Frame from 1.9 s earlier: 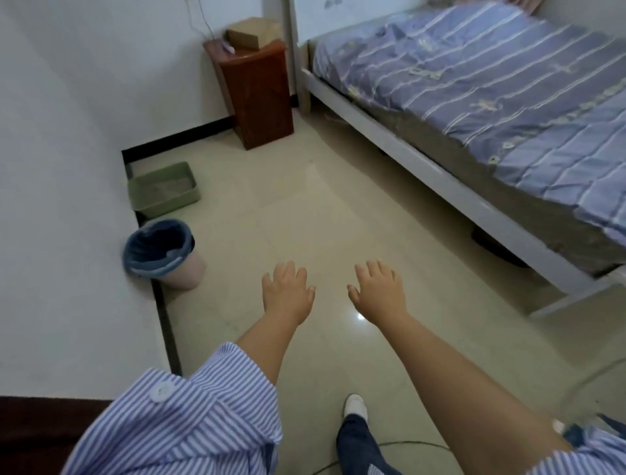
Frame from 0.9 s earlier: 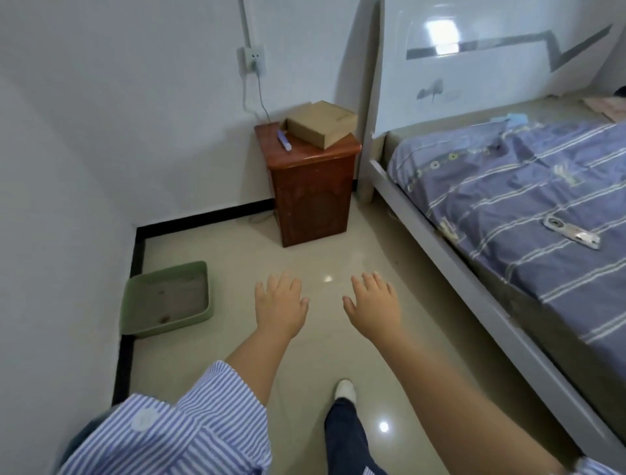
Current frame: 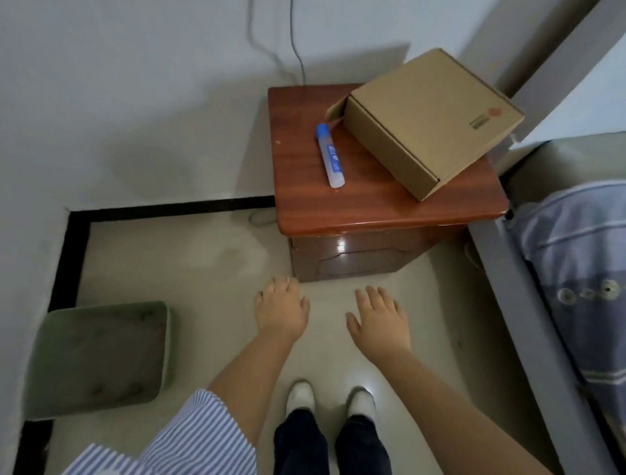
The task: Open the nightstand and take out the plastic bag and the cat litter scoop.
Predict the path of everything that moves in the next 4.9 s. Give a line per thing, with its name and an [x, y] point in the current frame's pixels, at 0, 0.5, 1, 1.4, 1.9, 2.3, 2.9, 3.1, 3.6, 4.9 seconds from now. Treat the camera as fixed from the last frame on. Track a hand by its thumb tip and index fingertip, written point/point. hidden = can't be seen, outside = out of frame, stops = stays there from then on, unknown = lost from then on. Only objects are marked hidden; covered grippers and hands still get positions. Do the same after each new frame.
red-brown wooden nightstand door: [360, 259] [358, 256] [375, 269] [389, 299] [460, 308] [465, 313] [449, 309] stops
clear plastic bag with red print: hidden hidden hidden hidden hidden hidden [322, 249] [322, 249] [324, 232] [330, 286]
left hand: [305, 291]/[293, 272] [308, 262]/[305, 240] [300, 311]/[300, 290] [318, 316]/[325, 305] [465, 303]/[492, 287] [464, 312]/[469, 288] [301, 322]/[295, 300] [298, 315]/[294, 297] [302, 283]/[301, 266] [325, 279]/[310, 272]
right hand: [349, 308]/[357, 283] [358, 280]/[363, 263] [349, 269]/[354, 265] [377, 319]/[383, 318] [511, 353]/[512, 350] [486, 345]/[493, 333] [348, 304]/[352, 290] [340, 289]/[347, 283] [319, 249]/[326, 233] [352, 298]/[351, 303]

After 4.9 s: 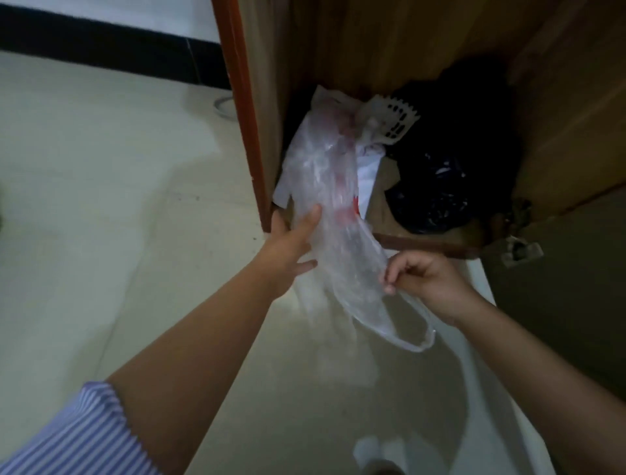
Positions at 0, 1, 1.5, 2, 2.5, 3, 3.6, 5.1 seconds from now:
red-brown wooden nightstand door: [572, 284] [572, 284] [572, 284] [572, 284] [572, 284] [572, 284] outside [448, 189]
clear plastic bag with red print: [337, 220] [293, 237] [198, 257] outside outside outside stops
white slotted litter scoop: [389, 119] [385, 117] [291, 251] outside outside outside stops
left hand: [327, 204]/[297, 198] [240, 236]/[244, 236] [136, 281]/[134, 239] outside outside outside unknown
right hand: [385, 283]/[385, 289] [347, 133]/[356, 136] [296, 353]/[292, 338] outside outside [125, 197]/[148, 160] unknown

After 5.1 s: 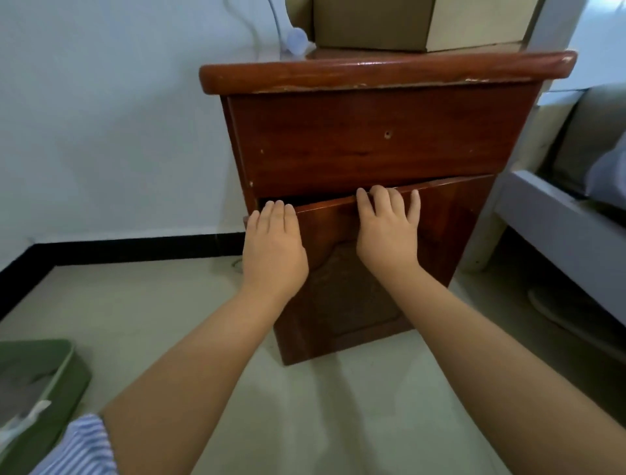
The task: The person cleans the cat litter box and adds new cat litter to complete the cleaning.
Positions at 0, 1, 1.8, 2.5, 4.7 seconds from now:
left hand: [292, 238]/[284, 205] outside outside outside outside
right hand: [370, 230]/[366, 198] outside outside outside outside

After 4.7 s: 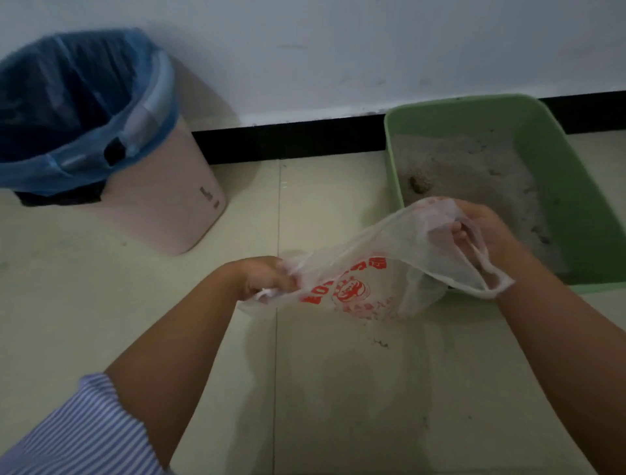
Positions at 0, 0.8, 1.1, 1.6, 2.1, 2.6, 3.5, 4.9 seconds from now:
clear plastic bag with red print: [377, 269] [326, 264] [335, 266] [349, 252] [314, 214] [328, 271] [317, 261] [327, 284]
left hand: [294, 310]/[298, 305] [271, 204]/[286, 205] [260, 219]/[281, 214] [329, 221]/[338, 237] [269, 223]/[268, 210] [303, 226]/[309, 234] [235, 208]/[249, 225] [305, 261]/[301, 264]
right hand: [419, 210]/[427, 210] [361, 231]/[364, 247] [387, 214]/[397, 226] [368, 222]/[372, 225] [365, 293]/[374, 307] [361, 221]/[365, 190] [388, 253]/[376, 242] [391, 212]/[396, 211]

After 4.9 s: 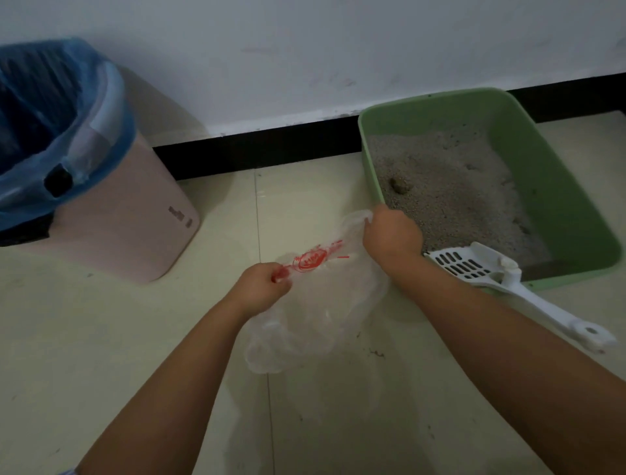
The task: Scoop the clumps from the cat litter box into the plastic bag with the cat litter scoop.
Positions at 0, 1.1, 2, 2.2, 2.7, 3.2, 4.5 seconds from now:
clear plastic bag with red print: [315, 299] [309, 245] [321, 240] stops
white slotted litter scoop: [479, 268] [506, 264] [614, 227] [562, 241] [517, 211] [499, 198] [550, 174]
dark gray litter clump: [405, 236] [405, 236] [405, 236] [405, 236] [405, 236] [414, 223] [460, 204]
left hand: [289, 277]/[286, 280] [291, 262]/[289, 234] [391, 226]/[378, 193] [392, 225]/[376, 191] [389, 206]/[371, 177] [386, 204]/[369, 176] [384, 212]/[364, 177]
right hand: [374, 217]/[379, 215] [485, 288]/[496, 271] [510, 264]/[530, 261] [494, 265]/[501, 277] [462, 261]/[446, 253] [449, 238]/[454, 243] [492, 231]/[492, 232]

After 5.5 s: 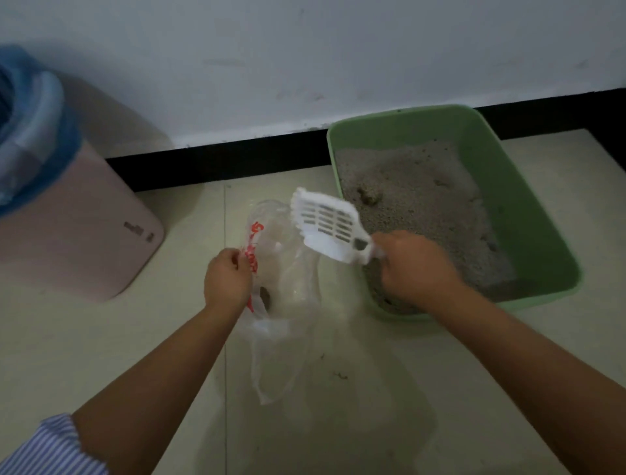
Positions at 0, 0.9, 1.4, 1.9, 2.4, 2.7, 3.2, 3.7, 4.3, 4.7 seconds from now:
clear plastic bag with red print: [279, 284] [264, 267] [264, 267] [264, 267] [264, 267] [264, 267] [264, 267] [264, 267] [264, 267] [275, 294]
white slotted litter scoop: [331, 228] [407, 268] [406, 257] [421, 206] [448, 224] [401, 223] [386, 205] [413, 207] [423, 207] [380, 220]
round gray litter clump: [370, 195] [370, 195] [370, 195] [370, 195] [370, 195] [370, 195] [376, 189] [414, 212] [410, 217] [384, 216]
left hand: [241, 254]/[240, 254] [353, 256]/[339, 216] [357, 248]/[340, 218] [356, 249]/[339, 222] [365, 240]/[337, 211] [362, 228]/[334, 200] [357, 226]/[335, 201] [356, 226]/[333, 201] [358, 226]/[333, 202] [278, 262]/[245, 233]
right hand: [382, 256]/[370, 249] [436, 278]/[427, 280] [421, 265]/[441, 269] [438, 235]/[448, 249] [467, 228]/[487, 242] [417, 229]/[417, 233] [388, 219]/[397, 229] [425, 236]/[446, 251] [436, 239]/[456, 254] [400, 247]/[422, 266]

